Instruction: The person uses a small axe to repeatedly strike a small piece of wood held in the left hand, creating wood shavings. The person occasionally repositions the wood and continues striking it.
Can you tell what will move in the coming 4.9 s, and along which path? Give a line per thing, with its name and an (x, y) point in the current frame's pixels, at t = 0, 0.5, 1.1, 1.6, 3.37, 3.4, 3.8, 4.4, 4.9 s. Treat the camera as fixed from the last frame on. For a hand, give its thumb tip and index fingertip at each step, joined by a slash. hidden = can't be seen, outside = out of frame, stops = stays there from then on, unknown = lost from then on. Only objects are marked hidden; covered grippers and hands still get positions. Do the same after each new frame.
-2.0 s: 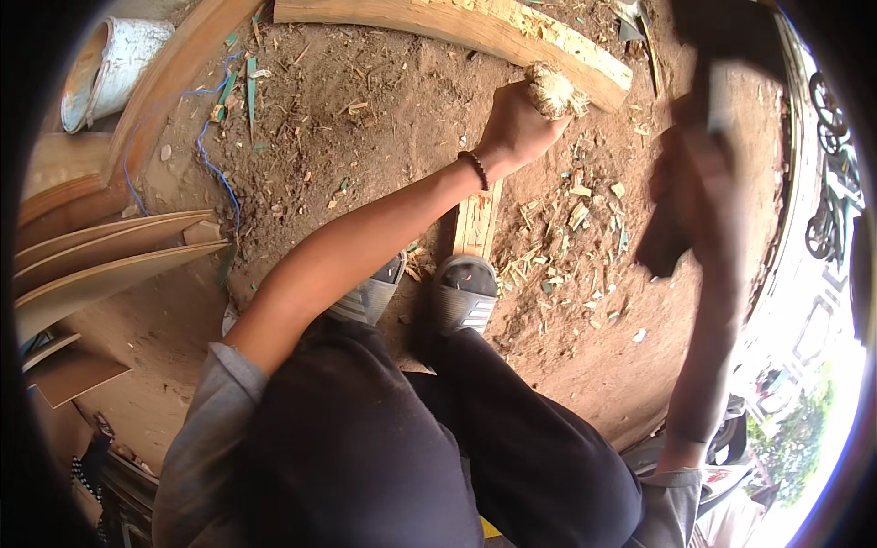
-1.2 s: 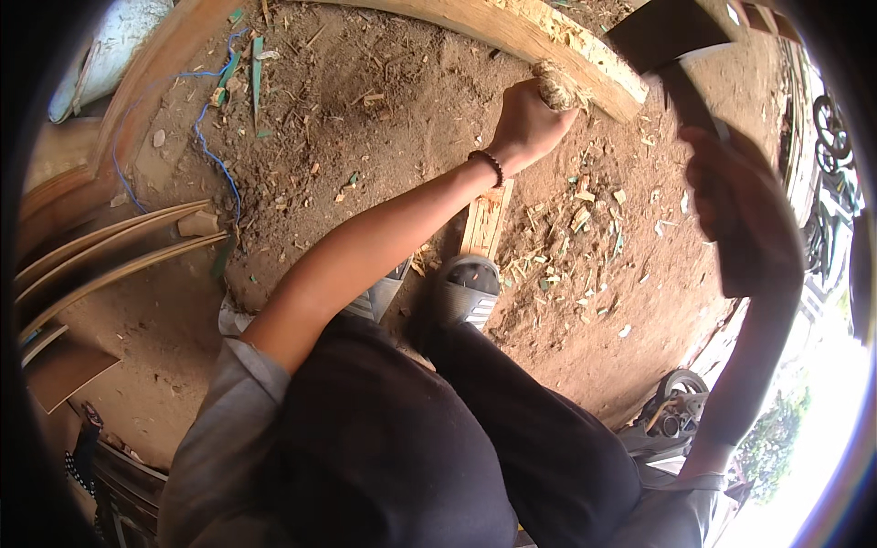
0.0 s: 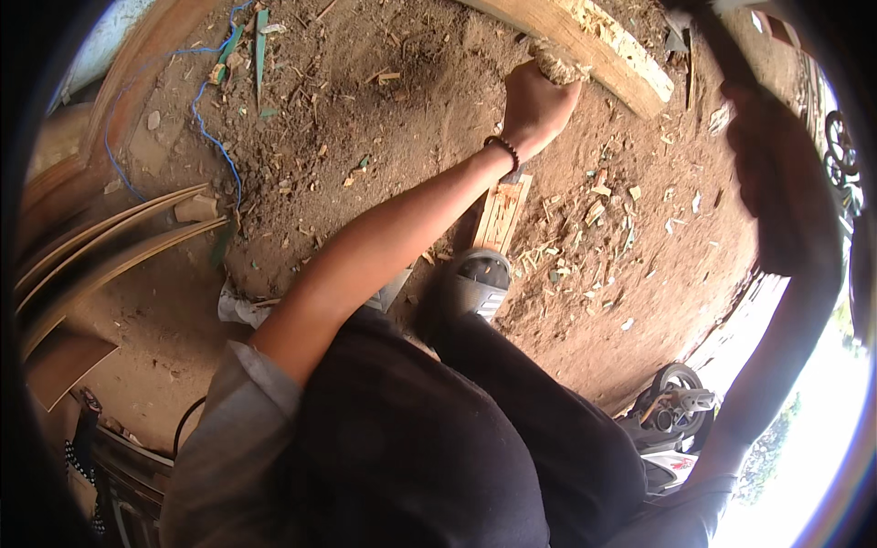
small axe with dark wooden handle: (732, 63) (678, 77) (684, 122) (596, 237) (586, 240) (587, 239) (587, 236) (598, 235) (748, 172)
chisel with frayed wooden handle: (550, 85) (547, 87) (553, 108) (482, 111) (554, 134) (553, 134) (562, 135) (566, 133) (568, 127)
left hand: (567, 79)/(563, 100) (567, 85)/(559, 105) (569, 104)/(562, 115) (522, 77)/(486, 125) (581, 126)/(572, 127) (581, 126)/(576, 123) (595, 126)/(589, 127) (598, 124)/(589, 134) (586, 131)/(581, 144)
right hand: (740, 103)/(728, 96) (702, 138)/(689, 125) (686, 148)/(666, 151) (584, 251)/(574, 255) (584, 247)/(566, 242) (585, 247)/(566, 243) (587, 244)/(568, 237) (595, 238)/(582, 238) (719, 149)/(701, 138)

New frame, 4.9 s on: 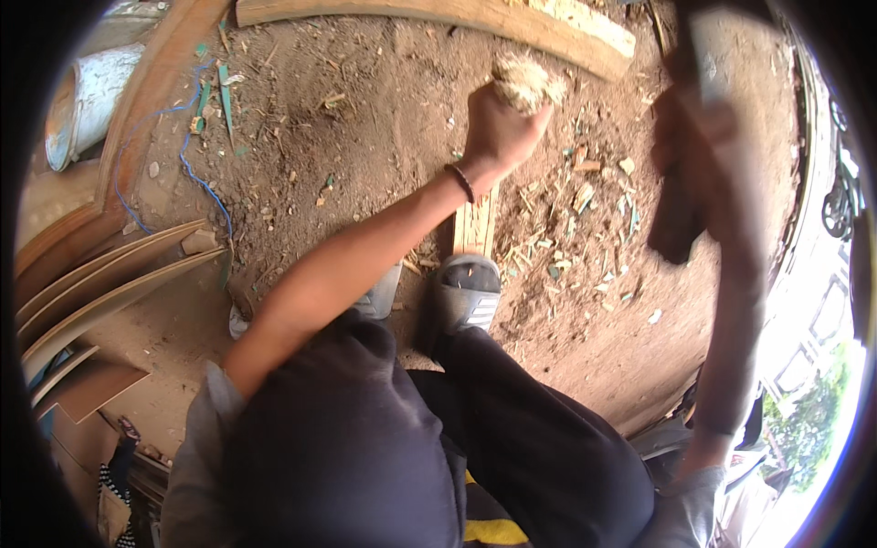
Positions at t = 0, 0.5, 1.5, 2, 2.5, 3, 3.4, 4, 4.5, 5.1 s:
small axe with dark wooden handle: (704, 75) outside outside (632, 162) (581, 258) (589, 264) stops
chisel with frayed wooden handle: (517, 104) (524, 108) (519, 101) (490, 111) (422, 130) (431, 210) (430, 200) (433, 181) (415, 96) (408, 136)
small rectangular wood block: (474, 227) (474, 227) (474, 227) (474, 227) (474, 227) (478, 226) (475, 222) (473, 221) (488, 137) (485, 144)
left hand: (538, 104)/(534, 118) (541, 114)/(537, 122) (533, 104)/(531, 118) (523, 97)/(514, 109) (453, 143)/(456, 126) (452, 216)/(456, 195) (438, 205)/(452, 178) (451, 190)/(460, 172) (427, 110)/(437, 94) (426, 148)/(439, 127)
right hand: (647, 53)/(635, 57) outside outside (621, 195)/(623, 206) (558, 270)/(573, 277) (463, 239)/(497, 213) (447, 244)/(492, 216) (447, 243)/(489, 214) (466, 170)/(520, 124) (475, 191)/(513, 158)

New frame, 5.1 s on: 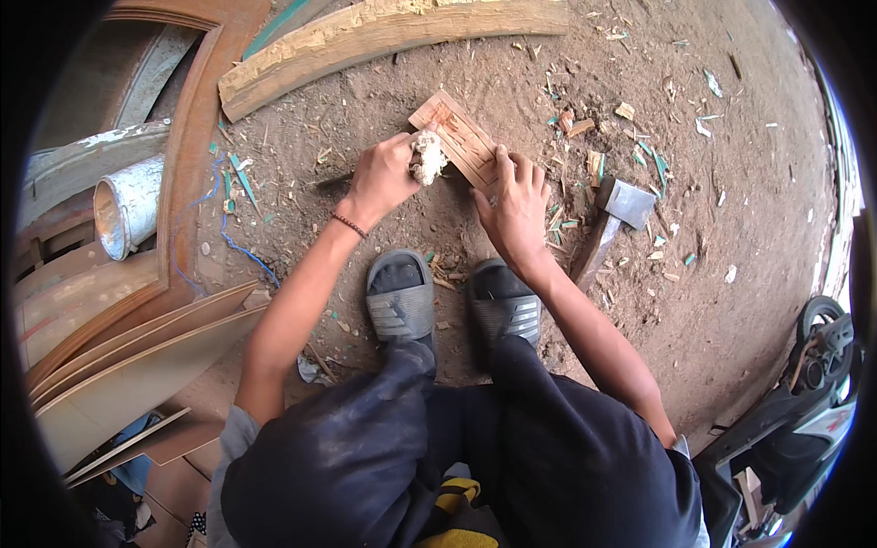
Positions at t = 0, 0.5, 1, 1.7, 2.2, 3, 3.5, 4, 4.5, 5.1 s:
chisel with frayed wooden handle: (401, 164) (410, 158) (405, 152) (416, 96) (364, 83) (370, 81) (356, 86) (357, 97) (364, 93) (383, 87)
left hand: (422, 170)/(426, 147) (424, 160)/(431, 140) (429, 160)/(432, 141) (440, 119)/(418, 106) (399, 29)/(378, 58) (394, 39)/(386, 60) (371, 45)/(372, 68) (383, 72)/(386, 84) (391, 64)/(384, 69) (416, 62)/(417, 63)
right hand: (481, 194)/(503, 149) (483, 194)/(503, 148) (501, 188)/(501, 160) (519, 130)/(534, 104) (491, 157)/(504, 101) (498, 153)/(504, 105) stops

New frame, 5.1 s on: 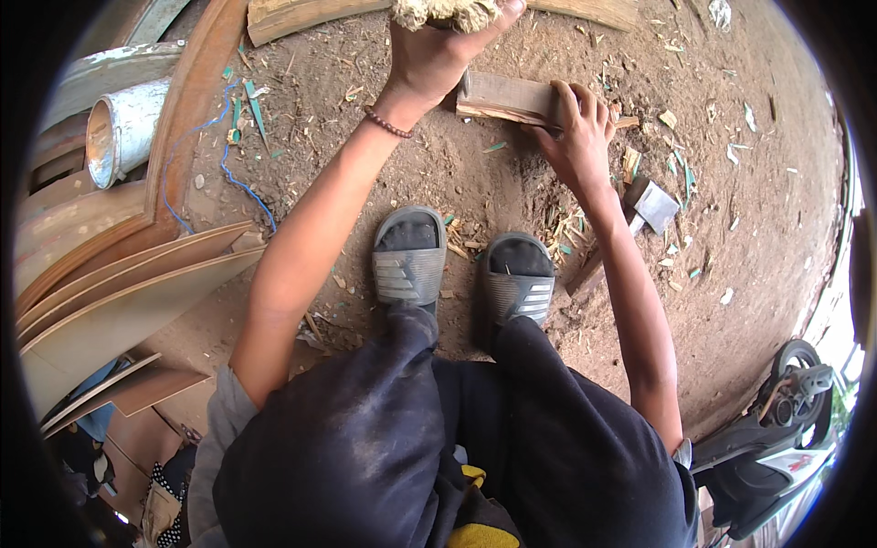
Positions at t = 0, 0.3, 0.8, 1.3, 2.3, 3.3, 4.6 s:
small axe with dark wooden handle: (637, 223) (637, 223) (637, 223) (633, 227) (725, 134) (523, 48) (616, 274)
chisel with frayed wooden handle: (449, 30) (447, 37) (443, 39) (434, 63) (498, 72) (490, 54) (380, 66)
left hand: (493, 14)/(492, 16) (486, 36)/(494, 30) (509, 47)/(500, 48) (485, 43)/(473, 67) (519, 102)/(501, 43) (524, 53)/(524, 29) (396, 21)/(398, 50)
right hand: (538, 126)/(556, 83) (539, 125)/(558, 83) (539, 128)/(559, 83) (610, 218)/(649, 219) (690, 165)/(685, 169) (530, 125)/(554, 142) (603, 283)/(602, 294)

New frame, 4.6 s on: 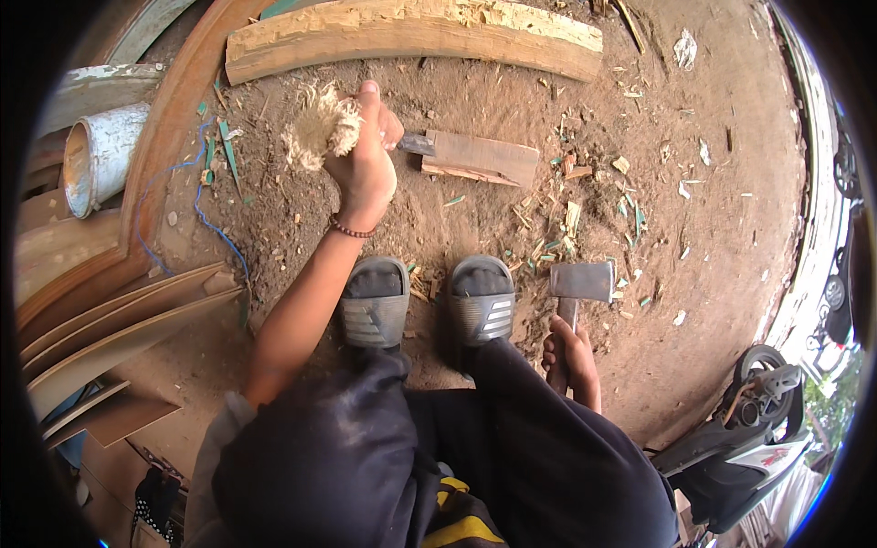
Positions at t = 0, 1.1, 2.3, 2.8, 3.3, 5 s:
small axe with dark wooden handle: (567, 311) (568, 309) (497, 201) (538, 185) (519, 209) (517, 217)
chisel with frayed wooden handle: (354, 133) (380, 139) (476, 126) (366, 130) (339, 143) (384, 151)
left hand: (371, 87)/(371, 117) (425, 118)/(408, 140) (498, 151)/(470, 108) (401, 107)/(394, 126) (345, 94)/(346, 138) (407, 112)/(403, 139)
right hand: (556, 319)/(555, 328) (555, 319)/(555, 327) (481, 228)/(517, 244) (518, 199)/(528, 226) (496, 222)/(501, 248) (495, 233)/(501, 259)

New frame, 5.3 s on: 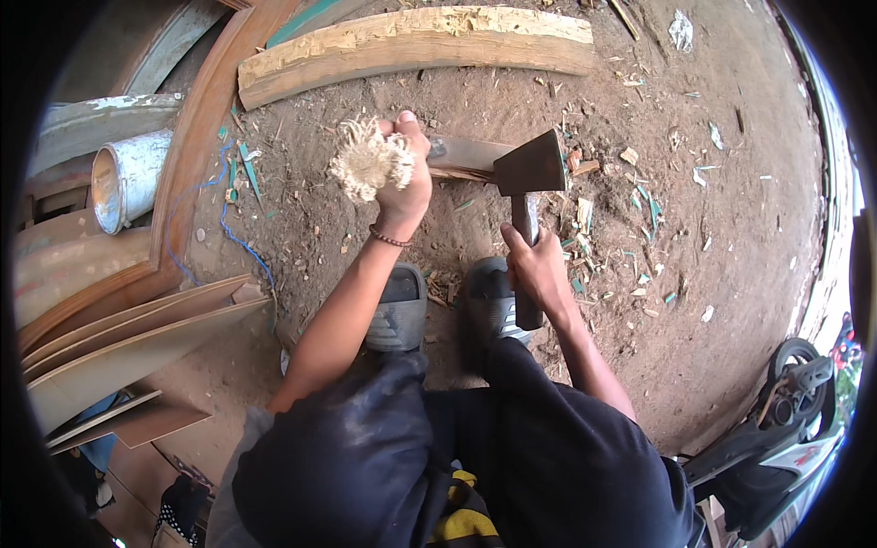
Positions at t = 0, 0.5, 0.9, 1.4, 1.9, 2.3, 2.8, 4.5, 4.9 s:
small axe with dark wooden handle: (525, 212) (523, 214) (533, 199) (596, 172) (555, 278) (575, 230) (573, 242) (606, 176) (574, 260)
chisel with frayed wooden handle: (388, 156) (399, 182) (486, 210) (495, 173) (500, 161) (518, 151) (509, 145) (506, 123) (337, 113)
left hand: (401, 113)/(406, 143) (423, 141)/(421, 166) (525, 197)/(508, 207) (533, 149)/(509, 157) (533, 163)/(515, 135) (544, 158)/(525, 142) (537, 140)/(522, 126) (532, 135)/(524, 116) (352, 72)/(357, 118)
right hand: (506, 226)/(516, 253) (508, 231)/(513, 258) (518, 217)/(515, 250) (552, 254)/(551, 284) (539, 241)/(545, 261) (559, 227)/(565, 254) (540, 265)/(551, 291) (588, 214)/(601, 256) (557, 276)/(565, 296)

